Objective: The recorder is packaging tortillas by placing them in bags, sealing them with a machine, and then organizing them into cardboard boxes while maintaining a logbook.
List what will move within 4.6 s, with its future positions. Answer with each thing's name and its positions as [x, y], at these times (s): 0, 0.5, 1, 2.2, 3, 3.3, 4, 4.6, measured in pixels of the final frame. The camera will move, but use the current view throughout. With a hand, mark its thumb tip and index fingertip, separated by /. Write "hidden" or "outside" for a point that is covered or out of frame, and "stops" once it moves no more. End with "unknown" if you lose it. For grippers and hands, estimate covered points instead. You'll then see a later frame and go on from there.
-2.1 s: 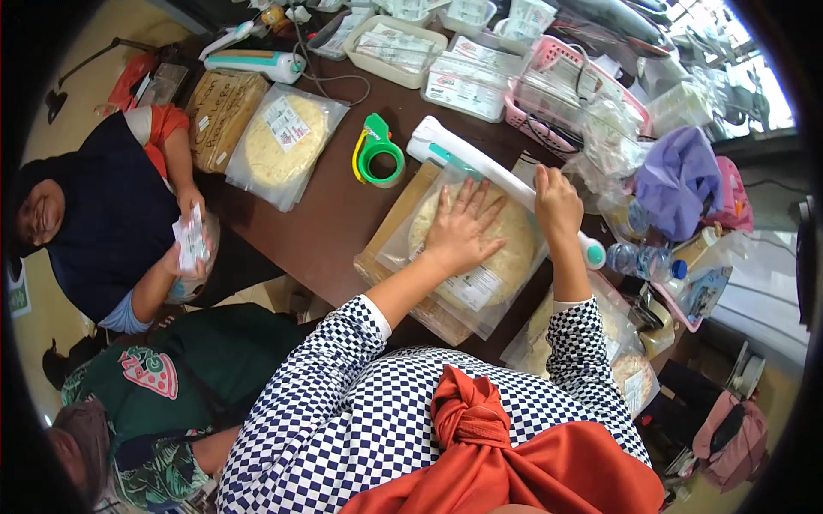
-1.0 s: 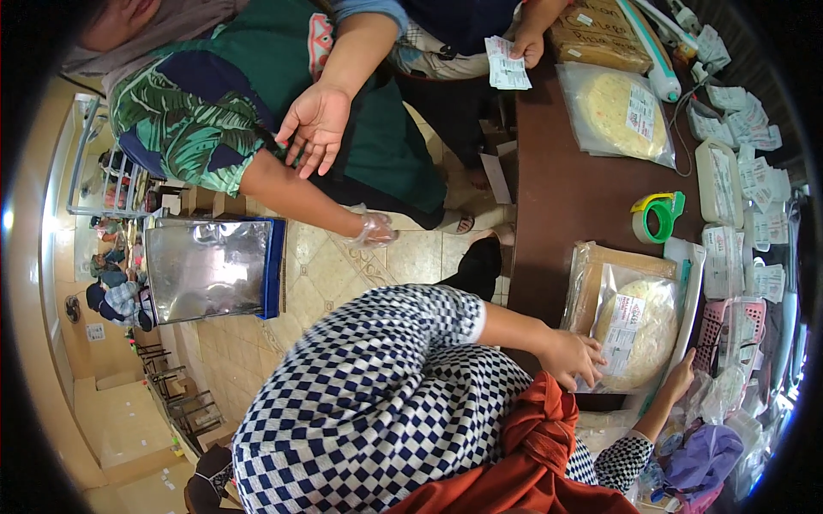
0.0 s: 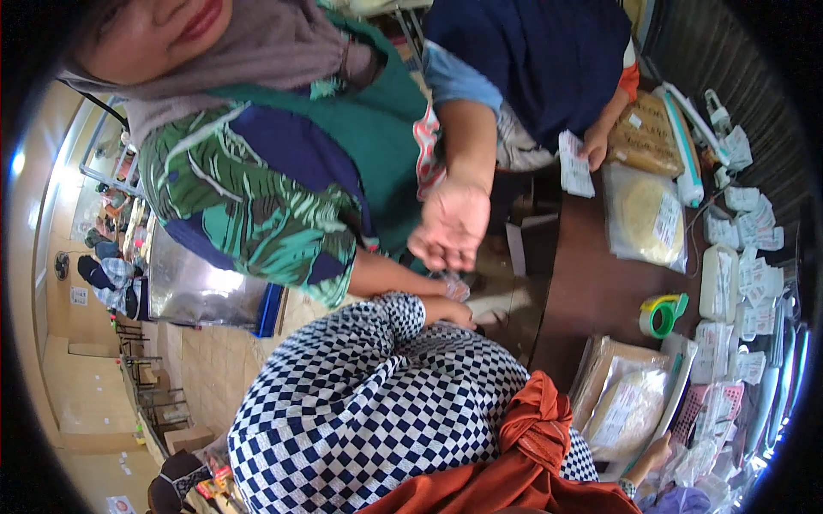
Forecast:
tortilla in clear labeled bag: [628, 414] [628, 414] [628, 414] outside hidden hidden hidden [566, 488]
tortilla in clear labeled bag: [647, 216] [647, 216] [647, 216] [647, 216] [647, 216] [652, 216] [676, 198] [674, 417]
white and teal heat sealer: [673, 401] [674, 375] [665, 401] [665, 441] stops
left hand: [473, 332]/[464, 325] [461, 310]/[454, 306] [501, 323]/[496, 321] [580, 452]/[577, 455] [536, 322]/[518, 325] [479, 280]/[467, 290] [583, 235]/[595, 169] [684, 345]/[690, 344]
right hand: [670, 427]/[661, 442] [682, 366]/[681, 375] [692, 355]/[702, 356] outside [653, 279]/[653, 277] [625, 171]/[621, 163] [733, 175]/[731, 177] [721, 472]/[717, 472]

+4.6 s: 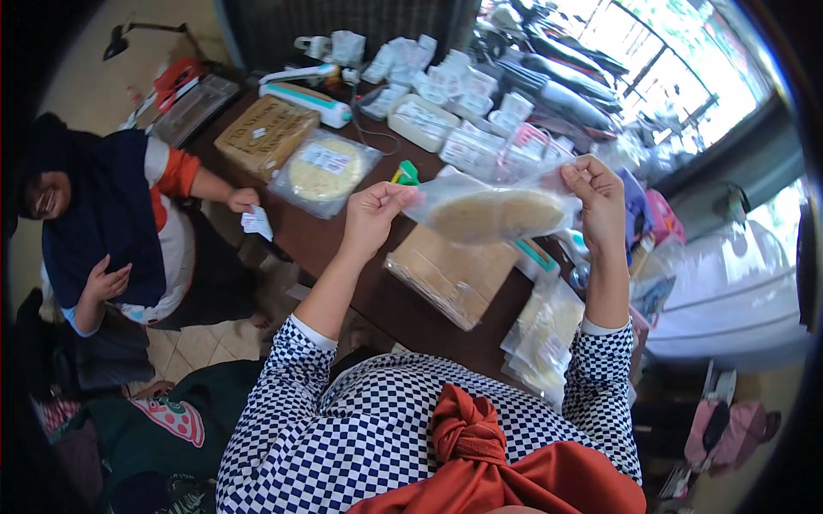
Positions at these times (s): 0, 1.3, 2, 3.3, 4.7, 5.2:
tortilla in clear labeled bag: [495, 215] [480, 257] [481, 258] [476, 254] [476, 254] [488, 256]
white and teal heat sealer: [527, 244] [515, 216] [500, 227] [485, 194] [512, 211] [525, 216]
left hand: [408, 193]/[414, 186] [499, 285]/[506, 251] [504, 289]/[510, 251] [343, 415]/[338, 419] [344, 356]/[338, 359] [374, 323]/[387, 333]
right hand: [565, 167]/[563, 171] [535, 204]/[542, 202] [524, 223]/[521, 229] [511, 206]/[517, 216] [532, 249]/[541, 242] [522, 259]/[507, 260]

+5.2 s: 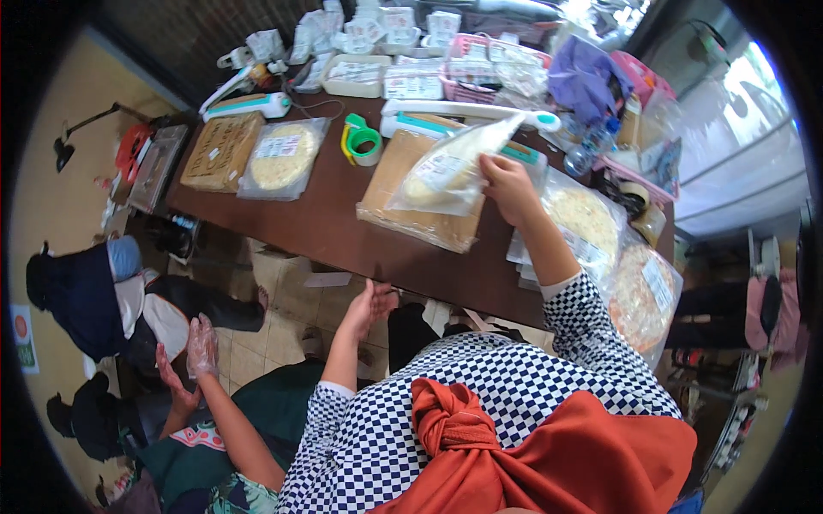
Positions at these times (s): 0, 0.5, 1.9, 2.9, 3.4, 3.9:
tortilla in clear labeled bag: [450, 167] [584, 232] hidden [556, 237] stops
tortilla in clear labeled bag: [282, 158] [282, 158] [293, 165] [369, 107] [417, 182] [444, 193]
left hand: [370, 279]/[390, 285] [556, 225]/[554, 206] [248, 315]/[254, 319] [255, 112]/[270, 102] [346, 100]/[348, 100] [465, 215]/[448, 176]
right hand: [485, 156]/[473, 164] [624, 267]/[634, 248] [258, 170]/[261, 169] [460, 18]/[467, 21] [512, 107]/[508, 115] [505, 157]/[507, 165]

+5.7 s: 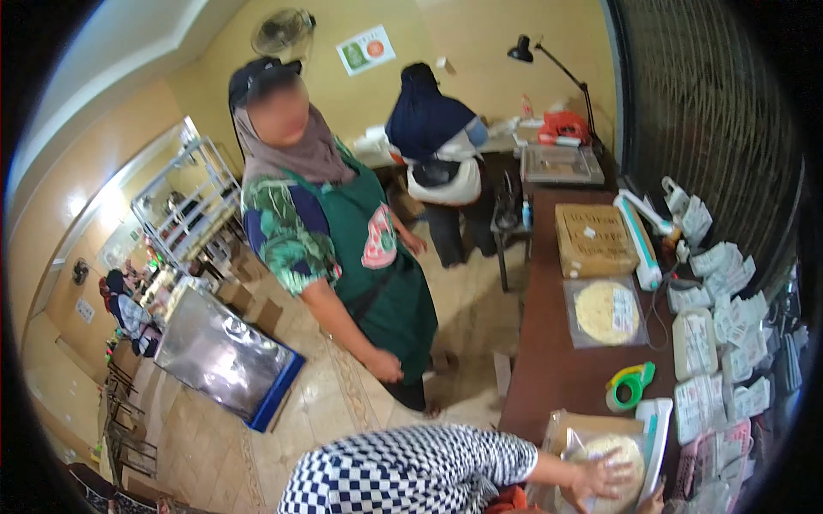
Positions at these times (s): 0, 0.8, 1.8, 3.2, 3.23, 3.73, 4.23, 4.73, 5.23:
tortilla in clear labeled bag: [607, 470] [612, 472] [606, 479] [582, 509] [579, 513] outside outside stops
white and teal heat sealer: [657, 460] [667, 451] [653, 475] [659, 485] stops
left hand: outside/[626, 500] outside/[599, 509] [545, 511]/[575, 503] [600, 474]/[597, 468] [595, 480]/[593, 475] outside [472, 435]/[473, 438] [430, 414]/[434, 418] [508, 388]/[525, 344]
right hand: [656, 478]/[658, 484] [657, 499]/[660, 497] [661, 493]/[659, 504] outside outside outside [602, 398]/[603, 385] [567, 295]/[569, 295] [662, 280]/[665, 281]

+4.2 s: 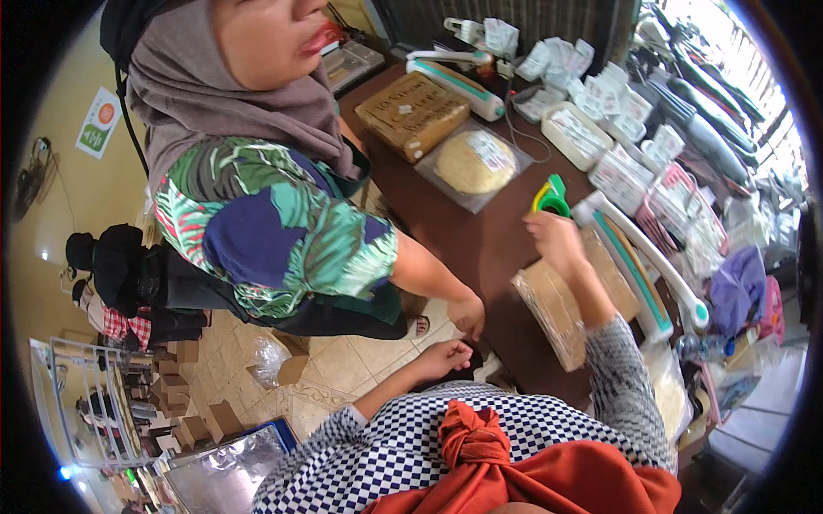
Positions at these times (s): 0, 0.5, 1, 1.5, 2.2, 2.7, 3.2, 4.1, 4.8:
tortilla in clear labeled bag: [475, 163] [486, 168] [480, 148] [662, 319] [599, 297] [593, 299] [594, 300] [597, 303] [590, 292]
white and teal heat sealer: [647, 254] [647, 254] [647, 254] [647, 254] [647, 254] [647, 254] [647, 254] [631, 253] [617, 240]
left hand: [471, 354]/[473, 354] [419, 368]/[424, 368] [471, 301]/[448, 253] [589, 216]/[597, 217] [607, 192]/[605, 191] [609, 299]/[617, 261] unknown
right hand: [544, 233]/[535, 223] [428, 177]/[429, 175] [527, 102]/[531, 101] [733, 263]/[741, 266] [697, 300]/[695, 304] [654, 295]/[657, 294] [659, 311]/[669, 306] [651, 252]/[645, 266] [643, 245]/[641, 263]

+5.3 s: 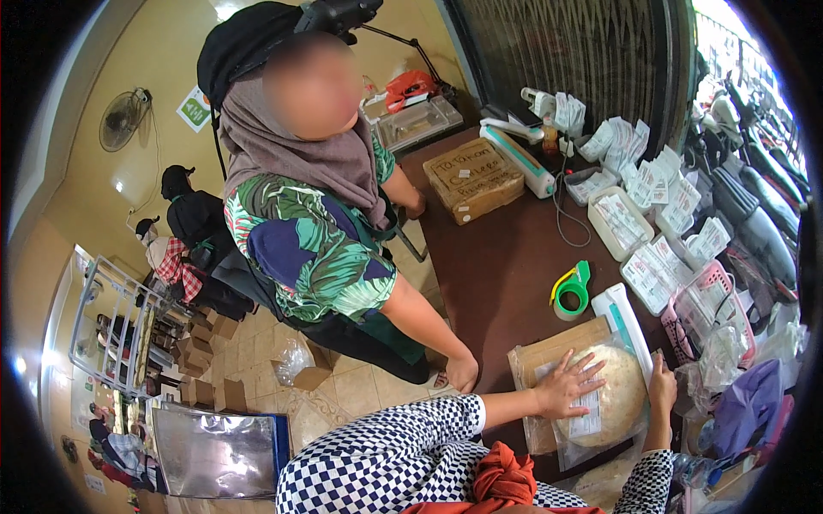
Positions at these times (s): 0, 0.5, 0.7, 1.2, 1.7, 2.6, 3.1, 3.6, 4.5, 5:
tortilla in clear labeled bag: [601, 396] [601, 393] [602, 393] [603, 396] [601, 387] [601, 513] [606, 508] [620, 513] stops
white and teal heat sealer: [640, 357] [641, 353] [643, 351] [645, 351] [663, 352] stops
left hand: [586, 411]/[604, 380] [585, 407]/[605, 377] [586, 407]/[606, 376] [595, 398]/[603, 360] [592, 360]/[595, 326] [597, 500]/[614, 474] [593, 482]/[606, 444] [456, 454]/[446, 462] [407, 445]/[400, 453] [337, 446]/[331, 449]
right hand: [661, 354]/[659, 368] [661, 353]/[660, 367] [662, 352]/[661, 367] [661, 372]/[664, 362] [619, 425]/[628, 427] outside outside [579, 490]/[581, 488] [491, 493]/[498, 491] [461, 485]/[465, 482]

